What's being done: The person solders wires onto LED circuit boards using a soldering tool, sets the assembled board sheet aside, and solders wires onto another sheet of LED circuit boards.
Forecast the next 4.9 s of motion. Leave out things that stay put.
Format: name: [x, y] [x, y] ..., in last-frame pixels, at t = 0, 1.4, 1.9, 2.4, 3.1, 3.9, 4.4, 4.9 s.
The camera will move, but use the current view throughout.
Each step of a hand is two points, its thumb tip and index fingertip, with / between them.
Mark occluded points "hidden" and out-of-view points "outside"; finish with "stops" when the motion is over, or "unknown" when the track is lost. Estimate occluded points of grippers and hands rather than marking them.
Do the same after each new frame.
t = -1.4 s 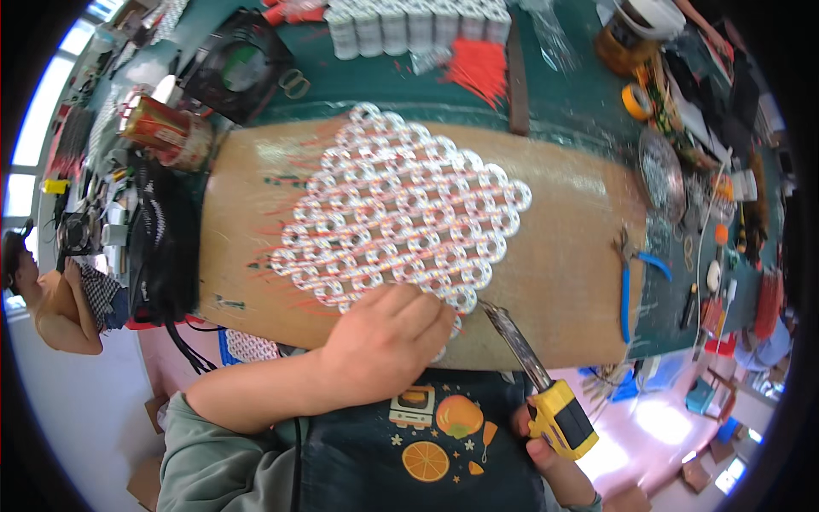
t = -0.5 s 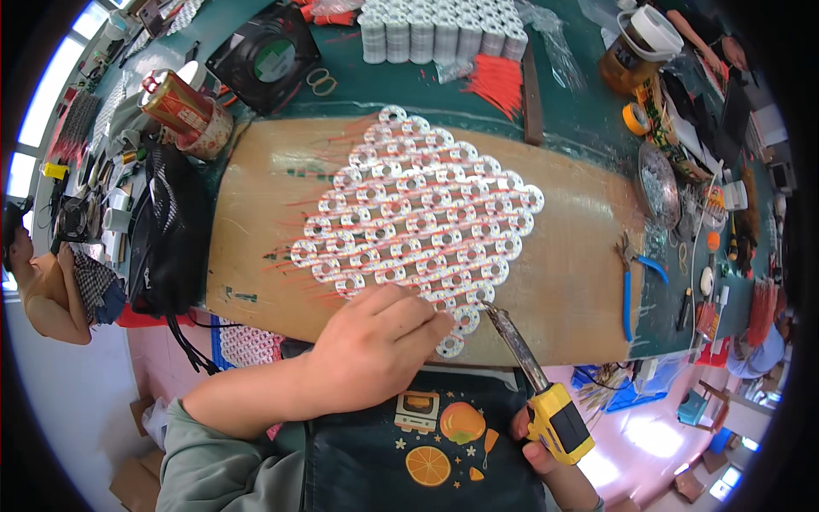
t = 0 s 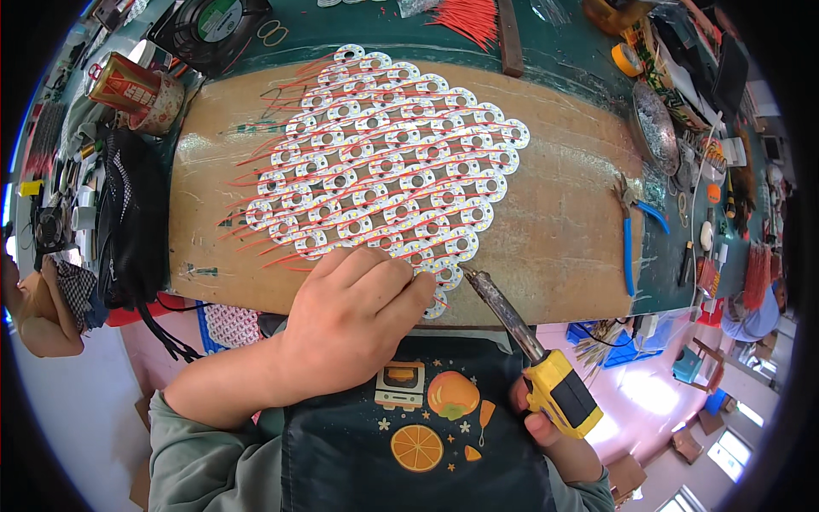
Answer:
yellow soldering gun: [554, 381] [556, 384] [555, 386] [554, 387] [556, 398] [542, 396] [584, 372] [639, 262]
left hand: [394, 306]/[425, 282] [396, 296]/[426, 277] [405, 315]/[431, 293] [405, 315]/[431, 290] [387, 330]/[418, 308] [384, 321]/[412, 299] [390, 316]/[414, 298] [442, 9]/[441, 7]
right hand: [522, 417]/[524, 403] [524, 421]/[524, 404] [523, 424]/[525, 409] [524, 426]/[523, 410] [522, 434]/[520, 408] [511, 435]/[508, 395] [544, 421]/[545, 360] [623, 307]/[599, 245]

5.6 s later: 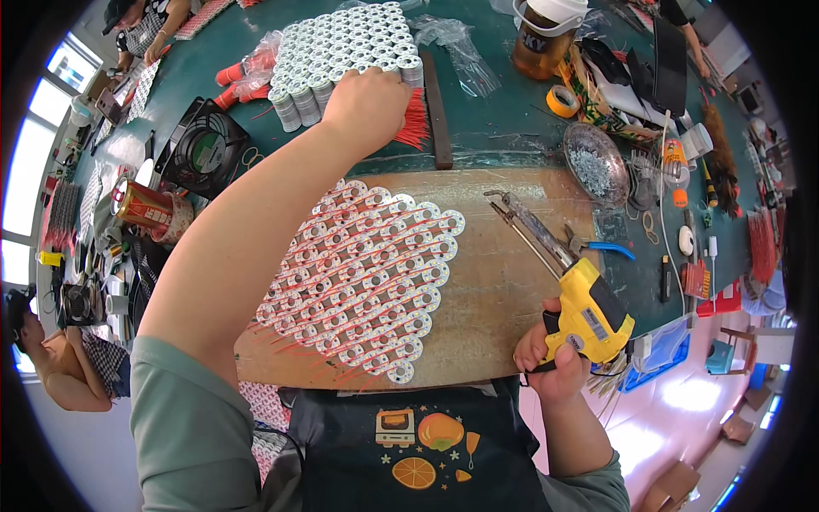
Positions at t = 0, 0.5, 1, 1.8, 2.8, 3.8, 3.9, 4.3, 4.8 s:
yellow soldering gun: [584, 297] [585, 299] [591, 303] [600, 279] [542, 429] [533, 438] [534, 438] [542, 429] [586, 306]
small bunch of red wires: hidden [419, 106] [429, 92] hidden [400, 401] [404, 391] [404, 391] [405, 387] [375, 175]
left hand: [393, 110]/[388, 104] [396, 110]/[394, 106] [378, 102]/[382, 99] [340, 272]/[340, 260] [378, 416]/[388, 391] [381, 406]/[396, 379] [382, 406]/[397, 379] [381, 402]/[393, 382] [366, 177]/[365, 169]
right hand: [567, 349]/[544, 297] [568, 347]/[545, 298] [573, 350]/[554, 299] [589, 323]/[570, 281] [508, 470]/[513, 444] [508, 474]/[504, 442] [511, 475]/[507, 444] [517, 466]/[514, 449] [572, 363]/[547, 308]

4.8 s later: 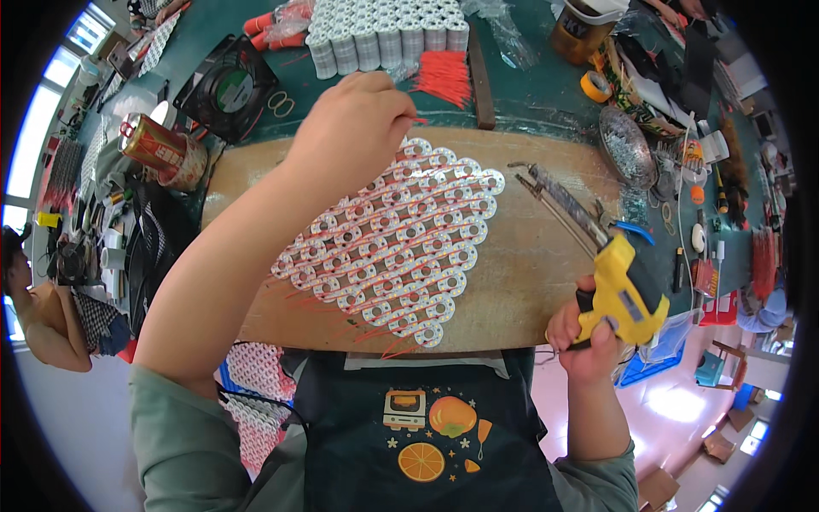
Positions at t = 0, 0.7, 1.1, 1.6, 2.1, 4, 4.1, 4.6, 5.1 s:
yellow soldering gun: [617, 275] [623, 250] [624, 250] [623, 249] [622, 249] [635, 228] [637, 230] [639, 225] [624, 242]
white LED board sheet: [393, 238] [389, 232] [382, 236] [384, 236] [387, 239] [70, 374] [127, 385] [264, 349] [254, 367]
left hand: [407, 122]/[406, 115] [387, 157]/[409, 123] [357, 173]/[381, 127] [352, 180]/[363, 132] [333, 191]/[345, 140] [88, 420]/[87, 417] [137, 422]/[136, 417] [255, 386]/[259, 382] [99, 374]/[91, 367]
right hand: [604, 331]/[576, 276] [617, 293]/[582, 252] [618, 293]/[582, 252] [615, 289]/[583, 250] [615, 289]/[585, 250] [630, 260]/[602, 228] [630, 262]/[603, 229] [632, 257]/[609, 225] [616, 280]/[590, 244]

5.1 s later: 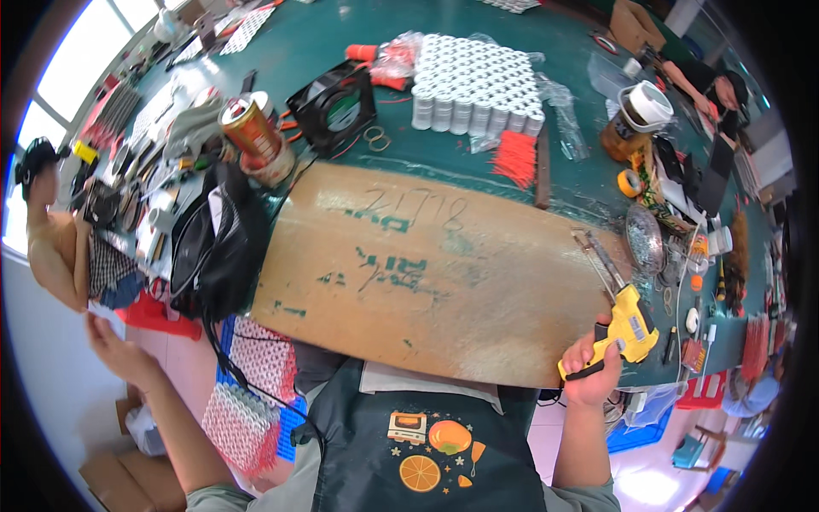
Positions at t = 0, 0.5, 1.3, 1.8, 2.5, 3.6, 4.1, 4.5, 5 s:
yellow soldering gun: [628, 316] [620, 320] [642, 334] [626, 324] [618, 321] [619, 318] [622, 317] [625, 316] [629, 315]
white LED board sheet: [477, 72] [478, 73] [490, 281] [482, 298] [475, 298] stops
small bunch of red wires: hidden hidden hidden hidden hidden [524, 146] [472, 180] [466, 171] [458, 160]
left hand: [108, 323]/[100, 313] [471, 121]/[475, 77] [418, 265]/[456, 262] [428, 310]/[455, 278] [503, 149]/[504, 148] [514, 146]/[510, 140] [458, 170]/[454, 167] [447, 154]/[443, 152] [437, 154]/[440, 153]
right hand: [618, 345]/[601, 315] [606, 352]/[589, 322] [627, 354]/[614, 325] [608, 350]/[596, 318] [596, 347]/[589, 314] [600, 343]/[590, 312] [600, 343]/[591, 312] [607, 341]/[592, 312] [611, 342]/[595, 312]

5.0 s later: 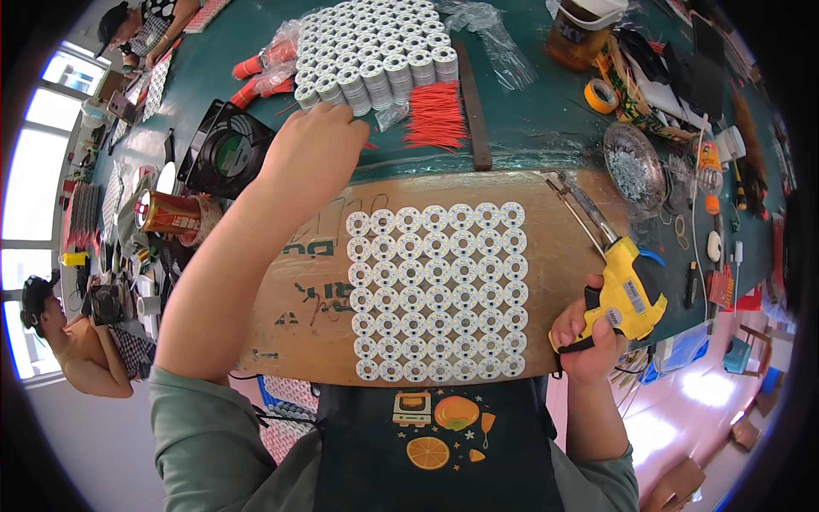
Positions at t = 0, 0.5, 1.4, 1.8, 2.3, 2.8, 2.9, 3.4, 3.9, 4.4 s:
yellow soldering gun: [627, 278] [517, 280] [490, 273] [489, 270] [501, 274] [496, 288] [495, 286] [497, 284] [502, 279] [498, 309]
small bunch of red wires: [369, 146] [358, 226] [370, 231] [371, 230] [372, 232] [374, 240] [374, 240] [376, 240] [369, 242] [371, 258]
left hand: [341, 152]/[346, 147] [345, 236]/[346, 221] [351, 251]/[355, 227] [353, 252]/[357, 227] [352, 250]/[354, 227] [355, 259]/[362, 236] [354, 258]/[362, 236] [356, 256]/[363, 234] [352, 252]/[358, 229] [354, 267]/[357, 250]
right hand: [603, 322]/[586, 276] [498, 356]/[494, 318] [463, 339]/[471, 295] [464, 337]/[471, 297] [474, 342]/[475, 283] [469, 353]/[472, 300] [468, 352]/[472, 302] [470, 350]/[476, 309] [469, 347]/[474, 292] [468, 377]/[475, 313]

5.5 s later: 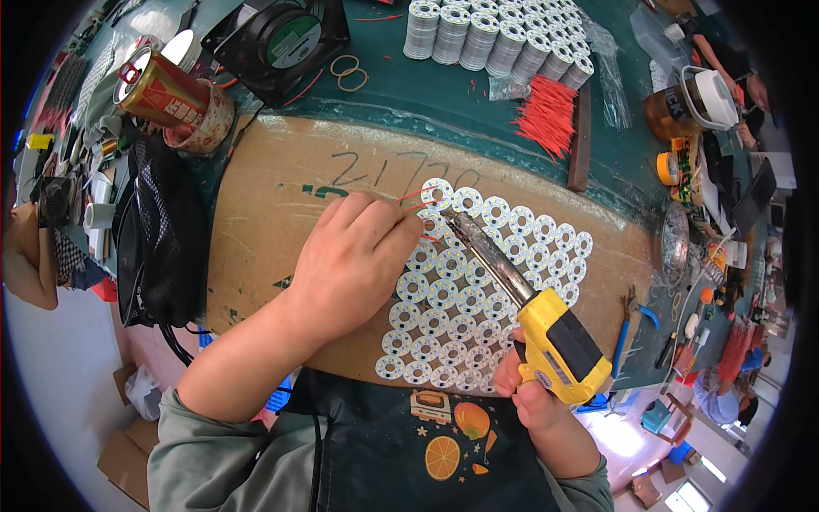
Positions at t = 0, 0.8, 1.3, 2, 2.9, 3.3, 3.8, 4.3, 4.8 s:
yellow soldering gun: [554, 332] [540, 338] [550, 339] [549, 344] [534, 353] [540, 357] [542, 371] stops
small bunch of red wires: [426, 238] [430, 252] [427, 253] [423, 256] [417, 254] [417, 255] [421, 267] stops
right hand: [512, 396]/[508, 330] [504, 400]/[501, 351] [510, 402]/[506, 337] [511, 411]/[506, 338] [493, 412]/[495, 362] [499, 416]/[496, 356] [503, 430]/[501, 364] [500, 424]/[498, 375] [502, 427]/[501, 360]

